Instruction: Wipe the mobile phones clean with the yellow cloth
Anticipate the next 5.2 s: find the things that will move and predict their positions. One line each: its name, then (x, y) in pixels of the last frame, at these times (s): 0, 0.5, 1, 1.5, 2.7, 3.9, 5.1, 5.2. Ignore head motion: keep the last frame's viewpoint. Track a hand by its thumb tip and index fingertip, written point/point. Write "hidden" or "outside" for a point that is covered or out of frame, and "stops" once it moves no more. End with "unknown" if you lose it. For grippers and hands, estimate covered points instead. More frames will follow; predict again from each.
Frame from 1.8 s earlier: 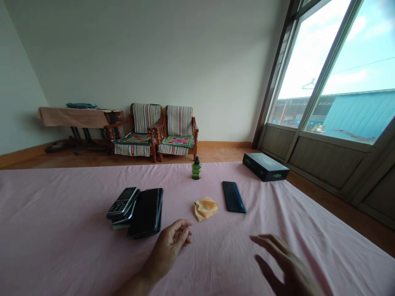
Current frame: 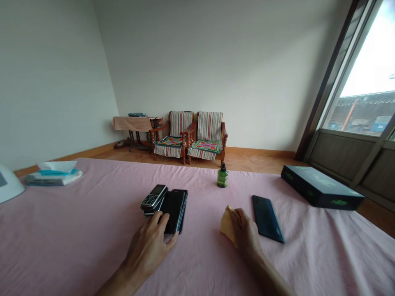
yellow cloth: (228, 224) (235, 219) (237, 210) (221, 225) (210, 210) (205, 222) (213, 255) (220, 258)
smartphone with black screen and light blue back: (175, 209) (200, 228) (215, 236) (215, 235) stops
left hand: (172, 229)/(171, 218) (196, 251)/(200, 229) (205, 268)/(214, 250) (202, 266)/(210, 254) (199, 267)/(210, 259) (200, 266)/(212, 258) (198, 262)/(206, 226) (200, 264)/(208, 226)
right hand: (231, 211)/(230, 219) (238, 209)/(237, 213) (240, 209)/(236, 209) (226, 230)/(220, 238) (217, 214)/(211, 219) (213, 229)/(206, 235) (216, 263)/(211, 271) (222, 268)/(216, 275)

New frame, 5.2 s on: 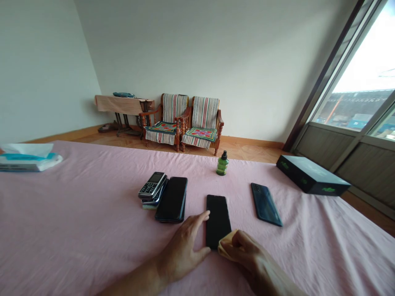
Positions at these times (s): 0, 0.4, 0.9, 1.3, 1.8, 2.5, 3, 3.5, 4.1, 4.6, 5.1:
yellow cloth: (226, 244) (209, 240) (220, 244) (226, 243) (226, 243) (220, 201) (221, 213) (213, 216) (205, 200) (208, 228) (232, 231)
left hand: (203, 250)/(211, 214) (198, 249)/(213, 217) (200, 246)/(216, 225) (201, 248)/(215, 227) (210, 253)/(214, 228) (209, 255)/(213, 227) (209, 253)/(213, 226) (207, 252)/(212, 224) (207, 252)/(210, 224) (204, 246)/(207, 220) (205, 252)/(214, 222)
right hand: (228, 253)/(222, 260) (213, 249)/(208, 258) (226, 254)/(219, 261) (232, 250)/(221, 253) (237, 253)/(225, 256) (230, 208)/(220, 211) (234, 223)/(221, 223) (222, 222)/(211, 222) (212, 204)/(204, 209) (217, 237)/(204, 244) (230, 235)/(225, 244)

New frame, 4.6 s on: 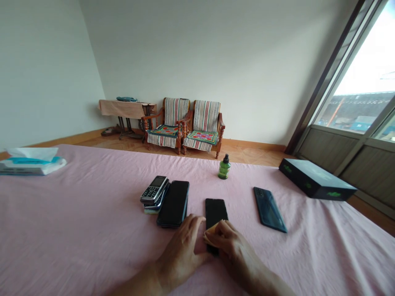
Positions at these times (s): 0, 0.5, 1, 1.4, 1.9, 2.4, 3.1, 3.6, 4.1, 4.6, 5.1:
yellow cloth: (210, 234) (235, 237) (236, 238) (225, 225) (215, 192) (203, 240) (208, 213) (221, 210) stops
smartphone with black screen and light blue back: (217, 220) (219, 225) (218, 224) (207, 219) (209, 221) (210, 215) stops
left hand: (206, 252)/(210, 226) (208, 259)/(216, 227) (211, 256)/(220, 231) (213, 241)/(215, 213) (208, 248)/(214, 218) (209, 243)/(216, 246) (205, 243)/(214, 217) (202, 242)/(214, 219) (201, 241)/(213, 219) (202, 241)/(213, 221) (206, 235)/(211, 219)
right hand: (220, 243)/(207, 250) (234, 242)/(228, 251) (228, 222)/(223, 221) (220, 210)/(214, 213) (218, 195)/(210, 190) (215, 248)/(199, 232) (216, 221)/(204, 210) (221, 199)/(218, 208) (222, 198)/(221, 210) (224, 200)/(222, 212) (225, 207)/(224, 213)

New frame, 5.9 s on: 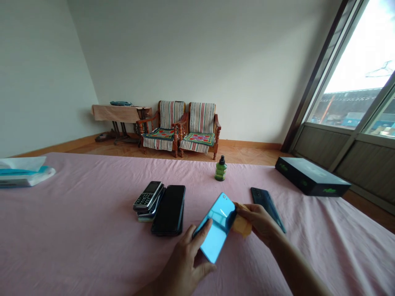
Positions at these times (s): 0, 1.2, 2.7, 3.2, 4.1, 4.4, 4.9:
yellow cloth: (242, 222) (235, 213) (202, 236) (215, 196) (217, 198) (215, 209) (218, 236)
smartphone with black screen and light blue back: (215, 226) (211, 226) (209, 216) (207, 226) (210, 228) (210, 226) (207, 221)
left hand: (207, 266)/(210, 220) (205, 248)/(215, 236) (205, 251)/(216, 248) (203, 249)/(213, 244) (202, 255)/(216, 238) (201, 249)/(212, 241) (200, 236)/(208, 227)
right hand: (234, 208)/(235, 216) (233, 199)/(229, 199) (208, 249)/(194, 246) (220, 202)/(211, 194) (223, 204)/(214, 196) (220, 215)/(209, 205) (217, 216)/(210, 210)

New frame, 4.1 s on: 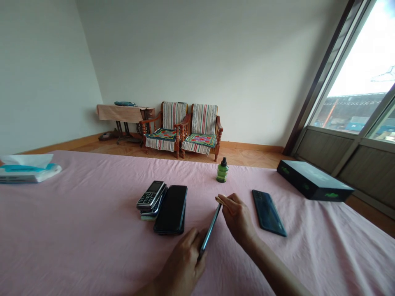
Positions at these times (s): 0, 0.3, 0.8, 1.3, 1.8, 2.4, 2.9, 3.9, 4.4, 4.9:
yellow cloth: (219, 199) (217, 209) (220, 236) (222, 217) (223, 220) (213, 225) (221, 223) (217, 228) (209, 218) (206, 215)
smartphone with black screen and light blue back: (211, 228) (211, 226) (209, 221) (204, 217) (204, 217) (208, 215) (204, 217) (213, 231) (210, 234) (210, 235)
left hand: (203, 254)/(218, 238) (202, 248)/(213, 240) (202, 235)/(210, 227) (198, 226)/(205, 217) (201, 229)/(206, 222) (200, 228)/(206, 222) (199, 232)/(206, 226) (196, 257)/(208, 250) (202, 263)/(204, 259) (202, 264)/(203, 259)
right hand: (225, 204)/(216, 196) (221, 215)/(211, 205) (219, 216)/(212, 210) (225, 233)/(217, 213) (217, 240)/(211, 219) (213, 245)/(204, 223) (221, 241)/(210, 223) (227, 233)/(217, 236) (216, 223)/(209, 227) (211, 220)/(206, 224)

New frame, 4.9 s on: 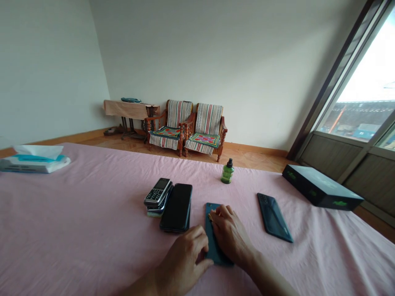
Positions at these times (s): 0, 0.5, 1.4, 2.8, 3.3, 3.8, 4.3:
yellow cloth: (211, 215) (208, 208) (207, 206) (207, 248) (221, 257) (222, 252) hidden
smartphone with black screen and light blue back: (215, 235) (216, 236) (216, 238) (216, 225) (217, 231) (217, 232) (217, 240)
left hand: (207, 264)/(209, 259) (209, 265)/(209, 257) (207, 266)/(209, 258) (200, 259)/(209, 236) (209, 265)/(216, 242) (210, 268)/(215, 239) (211, 268)/(214, 241)
right hand: (216, 220)/(211, 224) (213, 208)/(207, 213) (212, 207)/(207, 214) (213, 246)/(203, 253) (226, 258)/(216, 267) (233, 254)/(220, 259) (213, 208)/(207, 213)

